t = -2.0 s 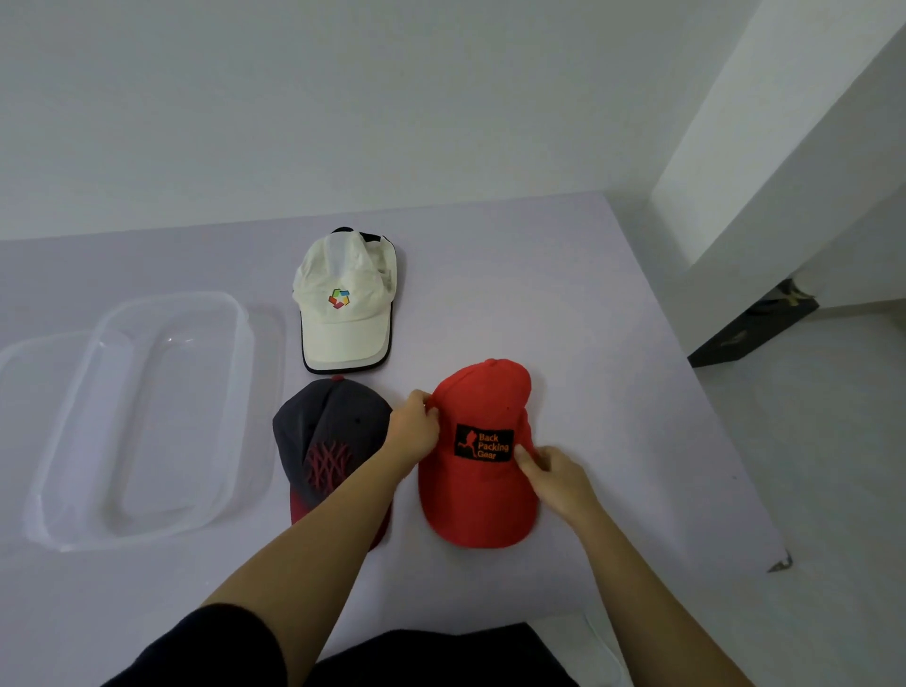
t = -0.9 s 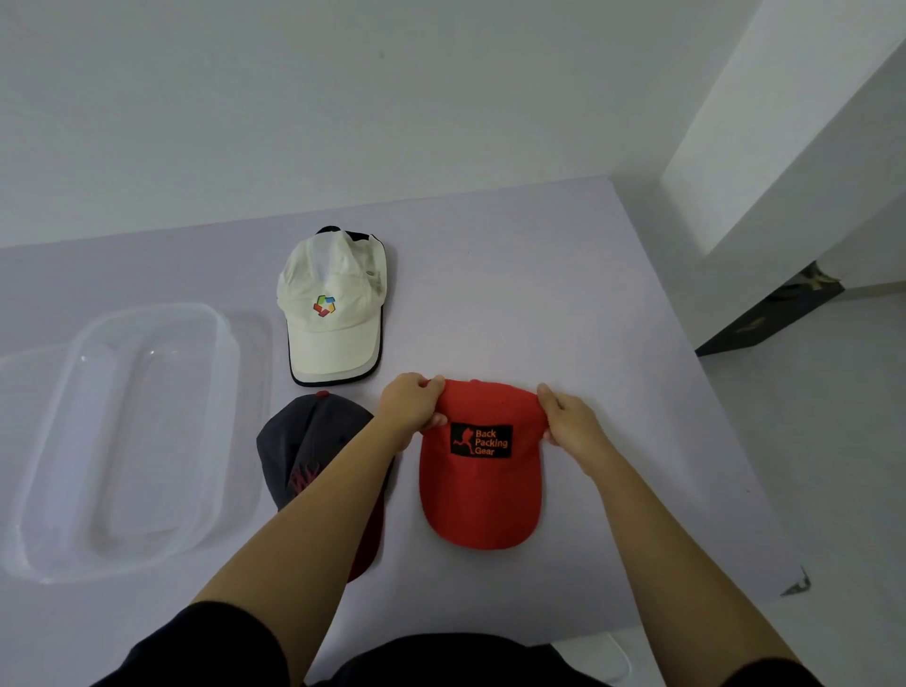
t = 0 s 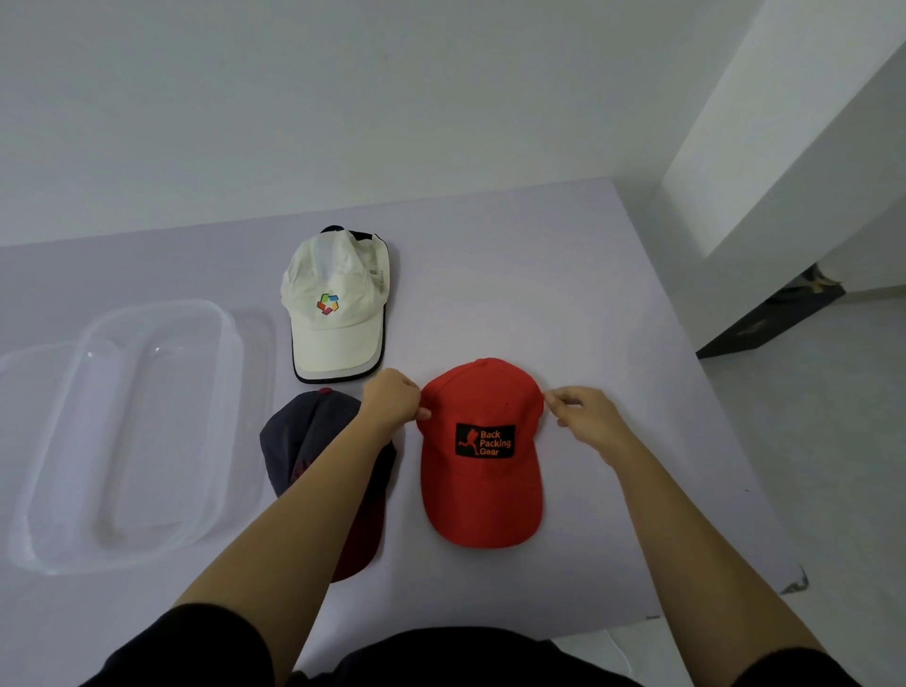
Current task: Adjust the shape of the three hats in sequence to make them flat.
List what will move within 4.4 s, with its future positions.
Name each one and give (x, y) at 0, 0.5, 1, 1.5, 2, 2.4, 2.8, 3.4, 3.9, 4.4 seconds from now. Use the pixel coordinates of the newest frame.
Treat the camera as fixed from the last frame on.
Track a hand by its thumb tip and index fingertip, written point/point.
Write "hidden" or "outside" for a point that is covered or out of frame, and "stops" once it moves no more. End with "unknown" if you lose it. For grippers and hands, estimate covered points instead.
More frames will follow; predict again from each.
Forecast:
red baseball cap: (483, 453) (438, 460) stops
white cap with colorful logo: (335, 305) (335, 305) (323, 302) (323, 288) (307, 264) (296, 252) (270, 261) (256, 273) (271, 278) (240, 311)
left hand: (425, 411)/(409, 411) (334, 298)/(337, 283) (288, 370)/(302, 306) (309, 351)/(303, 302) (303, 320)/(287, 270) (284, 307)/(264, 250) (269, 310)/(253, 263) (258, 309)/(255, 268) (249, 336)/(223, 260) (238, 235)/(225, 283)
right hand: (548, 395)/(545, 398) (468, 305)/(457, 304) (355, 388)/(363, 316) (360, 348)/(374, 304) (347, 313)/(346, 284) (335, 312)/(333, 272) (302, 312)/(302, 270) (288, 317)/(290, 282) (337, 337)/(315, 264) (311, 359)/(260, 285)

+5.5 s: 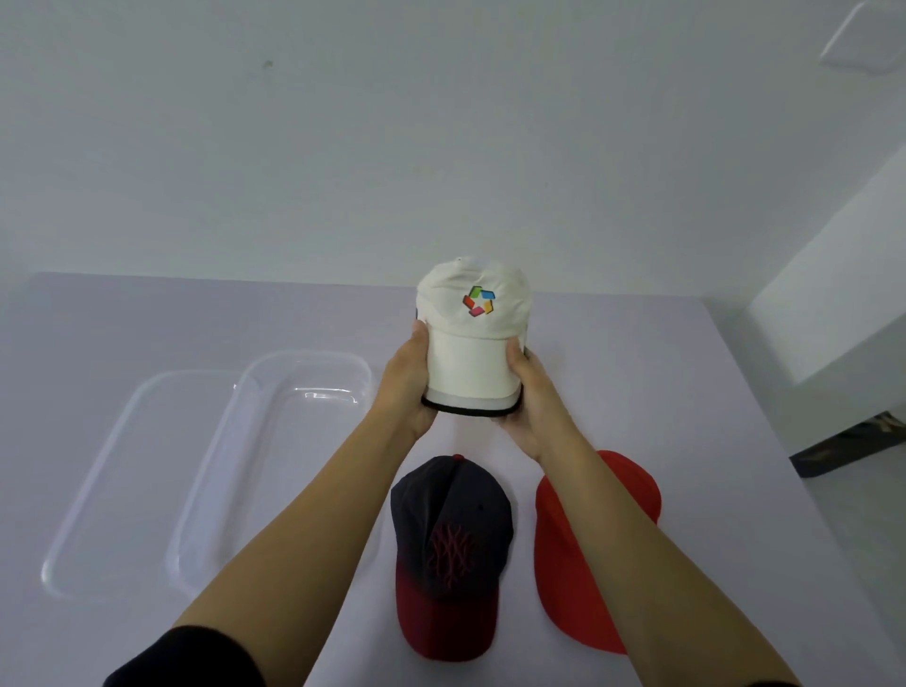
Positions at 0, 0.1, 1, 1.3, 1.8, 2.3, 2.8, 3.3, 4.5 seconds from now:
white cap with colorful logo: (473, 333) (464, 337) (467, 366) (470, 368) (458, 369) (456, 367) (479, 345) (459, 401) (455, 406)
left hand: (421, 318)/(447, 325) (416, 323)/(437, 328) (456, 322)/(445, 317) (462, 328)/(430, 335) (494, 321)/(456, 334) (499, 298)/(477, 315) (440, 371)/(444, 359) (429, 423)/(433, 409) (434, 361)/(433, 369)
right hand: (506, 336)/(489, 339) (507, 343)/(476, 350) (517, 368)/(498, 381) (520, 365)/(505, 378) (509, 358)/(496, 369) (503, 365)/(484, 357) (510, 361)/(497, 352) (474, 403)/(489, 416) (478, 368)/(479, 369)

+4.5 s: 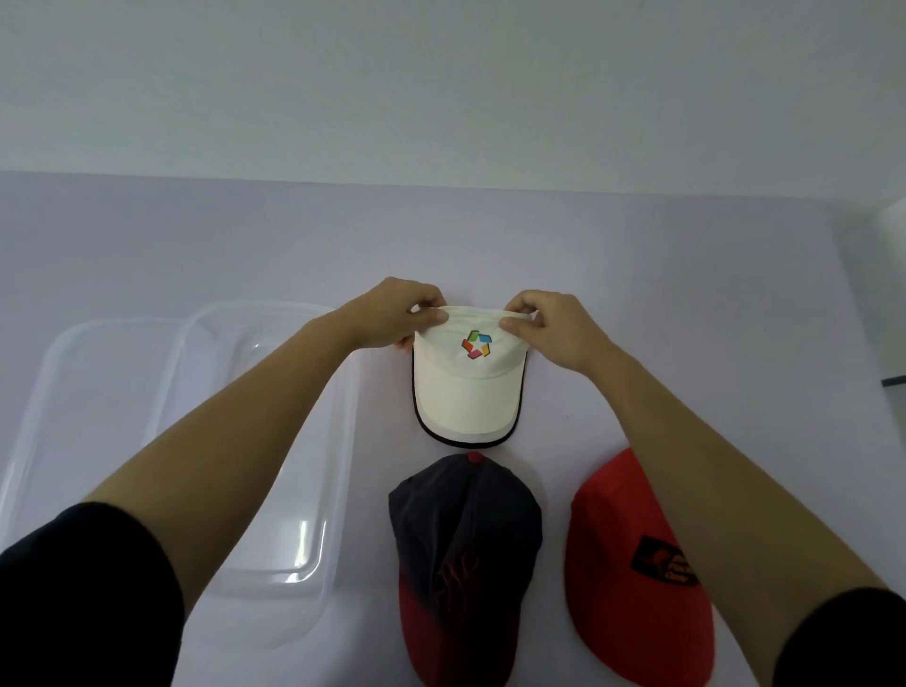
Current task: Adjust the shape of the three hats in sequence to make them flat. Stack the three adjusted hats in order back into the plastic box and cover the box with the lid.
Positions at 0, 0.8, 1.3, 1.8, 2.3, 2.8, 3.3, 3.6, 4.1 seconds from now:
red baseball cap: (640, 567) (640, 567) (640, 567) (640, 567) (653, 549) (653, 535) stops
dark gray cap with maroon brim: (463, 571) (463, 571) (463, 571) (463, 571) (463, 571) (463, 571) (473, 582) (468, 596) (222, 571)
left hand: (441, 312)/(441, 323) (455, 318)/(443, 330) (509, 284)/(500, 266) (642, 441)/(608, 445) (634, 463)/(638, 472) (507, 493)/(473, 444) (458, 517)/(428, 505) (445, 509)/(436, 512) (112, 446)/(167, 423)
right hand: (504, 321)/(505, 321) (492, 322)/(499, 325) (595, 319)/(585, 288) (720, 456)/(707, 451) (716, 468)/(702, 475) (632, 571)/(637, 525) (487, 600)/(529, 496) (486, 600)/(511, 526) (352, 537)/(392, 480)

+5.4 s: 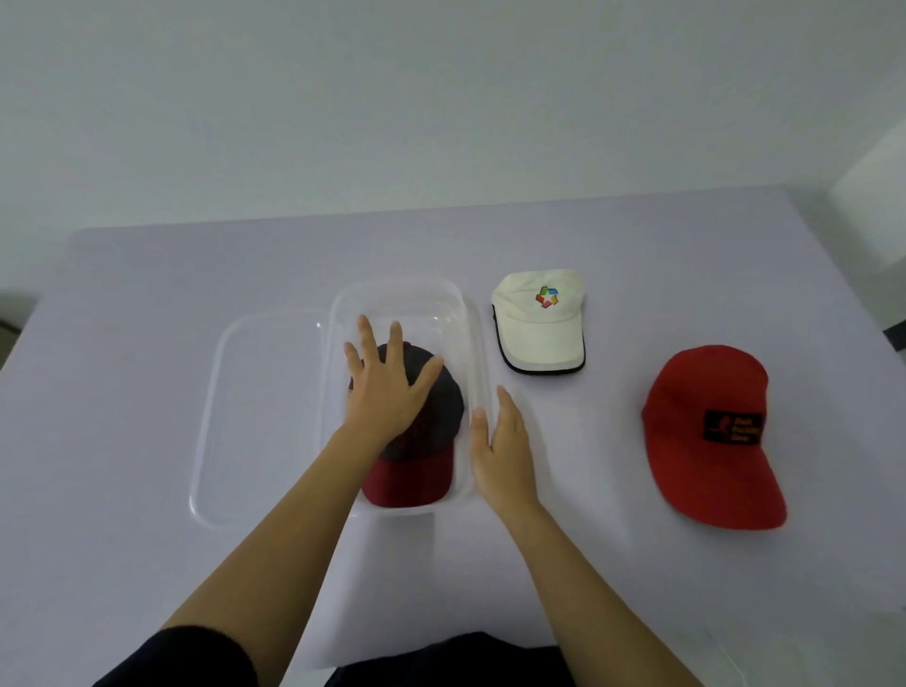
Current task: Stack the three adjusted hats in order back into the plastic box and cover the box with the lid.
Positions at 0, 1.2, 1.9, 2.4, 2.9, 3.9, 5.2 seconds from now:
red baseball cap: (712, 436) (670, 418) (374, 241) (365, 256) (408, 335) (406, 334) (407, 328)
dark gray cap with maroon brim: (411, 428) (411, 428) (404, 429) (382, 422) (384, 427) (402, 425) (409, 428)
left hand: (440, 361)/(397, 323) (721, 380)/(704, 385) (344, 200)/(349, 206) (347, 241)/(349, 250) (388, 355)/(390, 362) (366, 352)/(359, 365) (380, 334)/(363, 306)
right hand: (478, 411)/(500, 382) (670, 465)/(726, 407) (398, 408)/(443, 344) (375, 429)/(414, 358) (380, 430)/(423, 363) (423, 347)/(436, 362) (408, 431)/(452, 345)

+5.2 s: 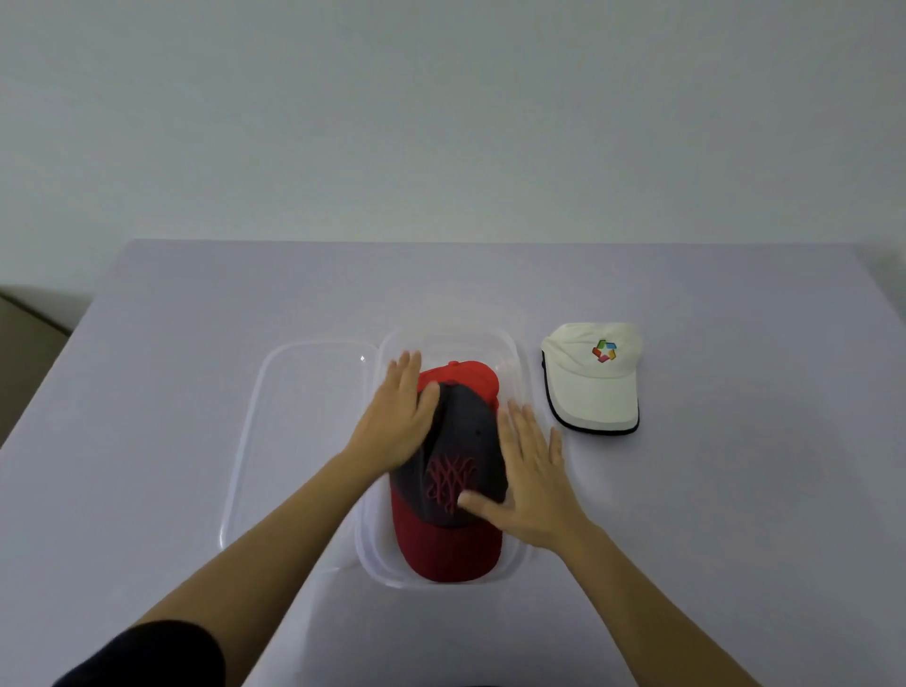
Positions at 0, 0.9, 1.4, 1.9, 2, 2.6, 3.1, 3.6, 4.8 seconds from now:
red baseball cap: (462, 377) (462, 377) (462, 377) (431, 373) (434, 376) (433, 390) (435, 396) stops
white cap with colorful logo: (593, 375) (600, 382) (477, 247) (450, 264) (458, 272) (481, 322) (472, 347) (484, 355) (466, 358)
dark gray cap with maroon brim: (449, 480) (449, 480) (449, 480) (449, 480) (452, 485) (443, 491) (446, 494) stops
left hand: (435, 383)/(416, 349) (615, 359)/(596, 356) (479, 233)/(439, 230) (444, 251)/(411, 257) (450, 260)/(420, 269) (467, 330)/(448, 341) (469, 360)/(450, 355) (478, 376)/(458, 364) (465, 360)/(439, 359)
right hand: (460, 494)/(509, 401) (562, 425)/(634, 378) (438, 432)/(477, 348) (434, 452)/(459, 360) (438, 459)/(461, 366) (443, 478)/(458, 382) (448, 485)/(466, 384) (451, 492)/(471, 397) (453, 495)/(469, 393)

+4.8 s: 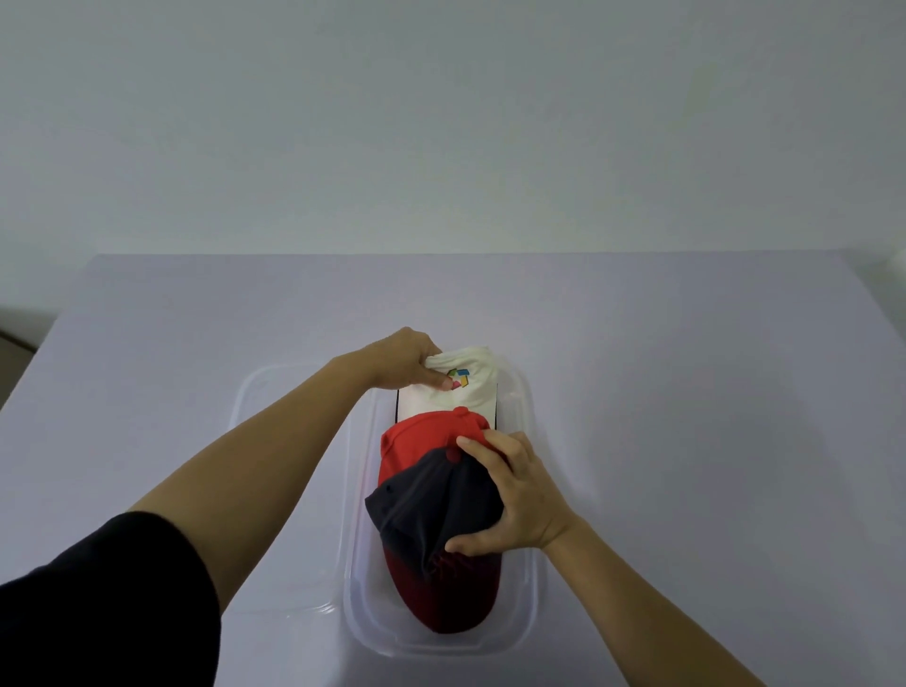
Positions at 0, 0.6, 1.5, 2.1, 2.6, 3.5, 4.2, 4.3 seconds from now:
red baseball cap: (428, 435) (429, 421) (441, 420) (440, 405) stops
clear plastic box lid: (290, 510) (290, 510) (290, 510) (290, 510) (290, 510) (257, 529) (418, 597) (420, 586)
left hand: (454, 387)/(427, 387) (440, 372)/(445, 385) (400, 361)/(406, 350) (393, 410)/(391, 417) (392, 460)/(396, 459) (228, 499)/(177, 505) (378, 485)/(349, 457) (383, 486)/(359, 443)
right hand: (444, 539)/(459, 429) (469, 411)/(463, 395) (494, 376)/(491, 365) (479, 406)/(489, 400) (460, 500)/(482, 429) (512, 533)/(536, 488) (502, 509)/(538, 461) (504, 506)/(538, 457)

